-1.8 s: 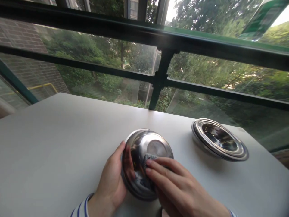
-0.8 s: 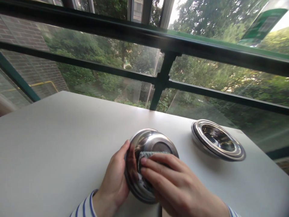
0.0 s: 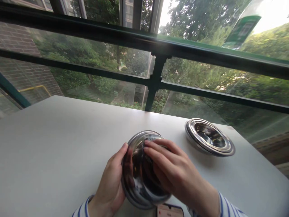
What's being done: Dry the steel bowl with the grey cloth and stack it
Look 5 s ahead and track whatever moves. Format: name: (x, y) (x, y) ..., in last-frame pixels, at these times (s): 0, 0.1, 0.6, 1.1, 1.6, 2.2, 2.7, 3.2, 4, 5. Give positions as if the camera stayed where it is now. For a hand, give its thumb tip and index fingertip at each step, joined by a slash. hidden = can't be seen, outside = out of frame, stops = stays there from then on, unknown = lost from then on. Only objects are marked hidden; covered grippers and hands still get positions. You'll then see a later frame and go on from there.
steel bowl: (148, 169) (148, 170) (146, 169) (147, 168) (148, 168) (148, 166) (144, 165) (142, 162) (146, 165) (143, 160)
grey cloth: (149, 145) (149, 146) (148, 156) (152, 145) (151, 142) (150, 151) (148, 148) (156, 138) (155, 138) (146, 159)
left hand: (132, 148)/(135, 147) (132, 147)/(136, 147) (129, 146)/(138, 145) (130, 146)/(139, 143) (132, 147)/(137, 147) (130, 145)/(132, 148) (128, 144)/(134, 141) (126, 143)/(134, 139) (129, 145)/(135, 142) (125, 141)/(133, 141)
right hand: (151, 166)/(142, 153) (151, 168)/(141, 155) (150, 178)/(140, 167) (154, 169)/(144, 157) (151, 165)/(143, 152) (146, 176)/(135, 164) (154, 166)/(143, 154) (159, 157)/(150, 146) (159, 156)/(150, 144) (140, 192)/(130, 182)

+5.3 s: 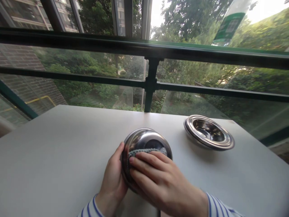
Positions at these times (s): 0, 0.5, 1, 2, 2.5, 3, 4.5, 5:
steel bowl: (147, 161) (136, 153) (141, 156) (135, 154) (134, 153) (133, 150) (133, 152) (132, 153)
grey cloth: (146, 153) (152, 158) (150, 159) (153, 153) (148, 158) (154, 150) (158, 141) (155, 145)
left hand: (127, 144)/(133, 144) (117, 142)/(125, 139) (118, 143)/(126, 140) (114, 143)/(122, 140) (112, 142)/(120, 137) (112, 141)/(119, 136) (111, 140)/(117, 134) (112, 142)/(119, 136)
right hand: (140, 185)/(131, 174) (144, 188)/(133, 178) (142, 191)/(131, 179) (149, 179)/(140, 169) (146, 185)/(136, 175) (152, 174)/(142, 165) (158, 161)/(150, 151) (155, 163)/(147, 153)

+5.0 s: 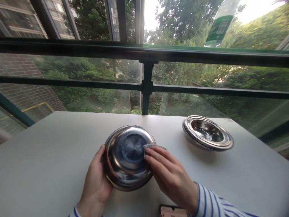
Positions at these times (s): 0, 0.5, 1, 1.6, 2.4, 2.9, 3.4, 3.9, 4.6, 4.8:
steel bowl: (130, 158) (129, 157) (132, 160) (139, 166) (143, 170) (146, 171) (146, 171) (147, 171) (144, 169) (145, 169)
grey cloth: (153, 148) (153, 142) (154, 142) (158, 140) (152, 141) (152, 154) (151, 154) (152, 141) (150, 159) (157, 143)
left hand: (109, 147)/(116, 141) (109, 147)/(115, 140) (113, 146)/(119, 138) (120, 148)/(128, 141) (125, 150)/(131, 143) (129, 151)/(135, 147) (128, 151)/(136, 147) (128, 150)/(136, 147) (126, 150)/(133, 147) (126, 149)/(134, 147)
right hand: (153, 167)/(144, 157) (158, 159)/(149, 148) (159, 158)/(148, 149) (158, 159)/(148, 150) (160, 154)/(149, 147) (143, 186)/(131, 175) (142, 185)/(131, 174) (154, 158)/(145, 146) (142, 190)/(130, 178) (153, 164)/(144, 154)

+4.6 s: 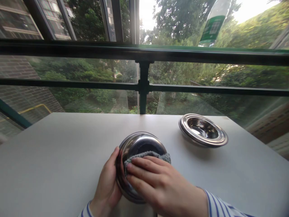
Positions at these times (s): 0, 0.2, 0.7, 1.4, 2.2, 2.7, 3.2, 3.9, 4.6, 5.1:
steel bowl: (142, 168) (143, 167) (142, 166) (143, 167) (142, 166) (142, 165) (132, 158) (134, 160) (138, 162) (140, 165)
grey cloth: (147, 157) (154, 142) (149, 152) (148, 152) (148, 144) (140, 153) (144, 156) (147, 151) (144, 150) (147, 150)
left hand: (124, 149)/(131, 146) (124, 149)/(132, 146) (123, 149)/(131, 146) (124, 149)/(131, 147) (123, 149)/(131, 147) (122, 149)/(129, 146) (113, 147)/(120, 143) (114, 148)/(122, 144) (119, 148)/(127, 146) (121, 149)/(129, 145)
right hand: (139, 187)/(127, 176) (150, 162)/(141, 152) (148, 172)/(137, 165) (147, 171)/(137, 164) (148, 162)/(139, 154) (147, 170)/(136, 163) (147, 177)/(136, 171) (149, 168)/(139, 163) (148, 168)/(139, 161) (147, 167)/(138, 159)

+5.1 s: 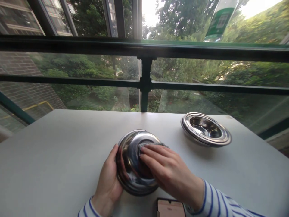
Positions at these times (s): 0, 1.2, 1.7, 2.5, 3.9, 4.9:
grey cloth: (148, 148) (144, 145) (150, 140) (152, 140) (148, 143) (140, 151)
left hand: (122, 146)/(130, 142) (123, 147)/(129, 142) (119, 146)/(126, 142) (117, 144)/(125, 139) (121, 144)/(129, 141) (122, 144)/(130, 141)
right hand: (147, 164)/(139, 156) (147, 162)/(137, 154) (154, 153)/(144, 148) (157, 152)/(147, 147) (147, 168)/(137, 151) (149, 186)/(133, 158)

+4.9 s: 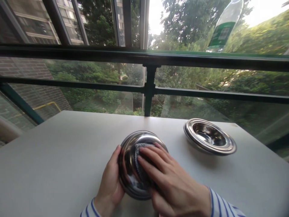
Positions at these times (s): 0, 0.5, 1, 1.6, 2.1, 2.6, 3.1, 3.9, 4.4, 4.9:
steel bowl: (144, 165) (144, 164) (147, 164) (146, 167) (141, 161) (142, 161) (144, 159) (138, 158) stops
grey cloth: (143, 156) (138, 158) (134, 156) (136, 141) (167, 158) (144, 159) (135, 160) (146, 150) (147, 144) (151, 162)
left hand: (125, 148)/(133, 145) (125, 148)/(133, 145) (126, 149)/(133, 150) (127, 148)/(135, 148) (122, 145)/(129, 142) (123, 147)/(130, 144) (125, 148)/(131, 148) (121, 144)/(129, 142) stops
right hand: (151, 193)/(136, 163) (148, 184)/(134, 162) (140, 186)/(126, 167) (140, 154)/(132, 143) (167, 147)/(160, 134) (141, 191)/(130, 172) (133, 193)/(122, 178) (148, 154)/(144, 137) (148, 148)/(143, 132) (151, 161)/(144, 141)

